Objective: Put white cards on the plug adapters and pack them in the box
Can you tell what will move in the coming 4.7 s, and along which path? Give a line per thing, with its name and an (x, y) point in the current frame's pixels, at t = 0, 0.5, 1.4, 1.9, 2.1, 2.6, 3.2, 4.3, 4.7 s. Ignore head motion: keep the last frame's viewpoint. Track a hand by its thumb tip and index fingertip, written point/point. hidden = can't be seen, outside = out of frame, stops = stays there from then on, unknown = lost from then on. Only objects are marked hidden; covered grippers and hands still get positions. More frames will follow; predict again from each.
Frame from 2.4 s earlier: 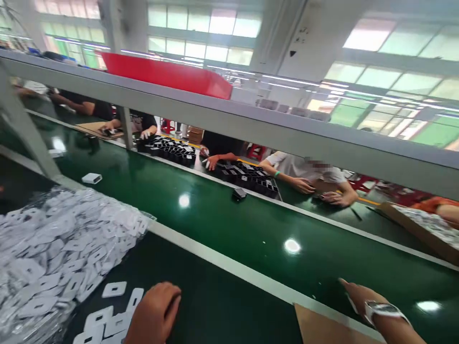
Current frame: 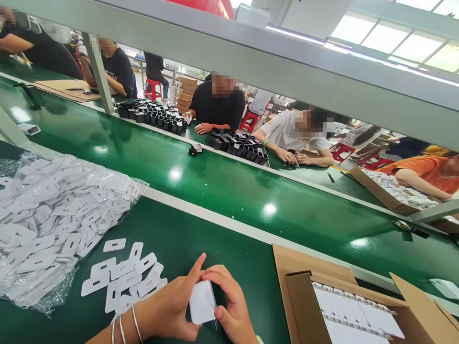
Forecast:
white plug adapter: (202, 302) (203, 291) (200, 280) (198, 290) (195, 288) (188, 298) (191, 295) outside outside
left hand: (193, 323)/(206, 253) (194, 308)/(206, 277) (202, 299)/(203, 269) (195, 301)/(206, 271) (192, 302)/(203, 270) (191, 323)/(203, 282) (204, 324)/(204, 280) unknown
right hand: (220, 313)/(202, 279) (213, 310)/(208, 270) (203, 305)/(203, 264) (204, 297)/(207, 274) (202, 300)/(205, 272) (185, 318)/(203, 299) (193, 324)/(201, 297) outside/(212, 342) outside/(220, 325)

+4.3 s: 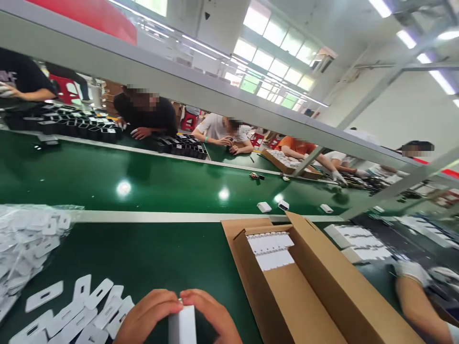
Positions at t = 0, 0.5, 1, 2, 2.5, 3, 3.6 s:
white plug adapter: (183, 325) (148, 333) outside outside outside outside outside
right hand: outside/(178, 302) (192, 322)/(185, 290) (163, 318)/(161, 315) outside (144, 342)/(143, 343) outside outside

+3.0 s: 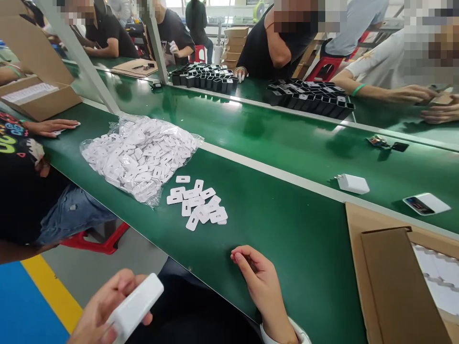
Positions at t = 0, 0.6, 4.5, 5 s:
white plug adapter: (135, 308) (167, 279) outside hidden
left hand: (148, 290)/(144, 280) (185, 279)/(191, 279) unknown
right hand: (235, 252)/(231, 256) (225, 283)/(220, 268) outside unknown

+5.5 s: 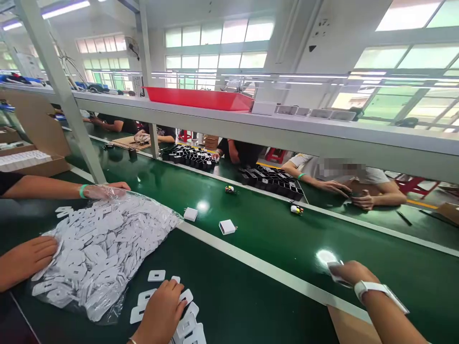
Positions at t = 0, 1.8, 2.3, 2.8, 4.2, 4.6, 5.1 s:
white plug adapter: (336, 270) hidden hidden outside outside outside outside
left hand: (185, 301)/(188, 294) (147, 227)/(164, 237) unknown

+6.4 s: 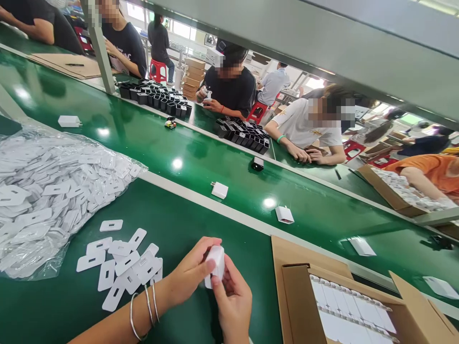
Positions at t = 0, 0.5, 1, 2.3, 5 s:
white plug adapter: (214, 266) (219, 269) (217, 272) (216, 271) outside
left hand: (215, 257)/(221, 245) (221, 277)/(215, 245) (222, 290)/(213, 248) (222, 266)/(203, 249) unknown
right hand: (211, 274)/(216, 254) (213, 280)/(218, 257) (211, 285)/(218, 258) (218, 267)/(209, 271) outside

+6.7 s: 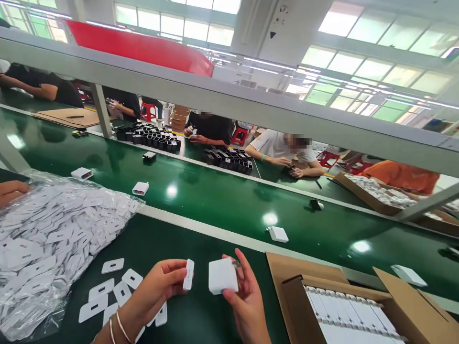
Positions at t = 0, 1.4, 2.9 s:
white plug adapter: (223, 275) (210, 322) outside
white slotted card: (189, 274) (208, 292) hidden
left hand: (191, 268)/(195, 266) (196, 325)/(209, 289) outside/(200, 317)
right hand: (227, 285)/(235, 251) outside/(220, 294) outside/(212, 306)

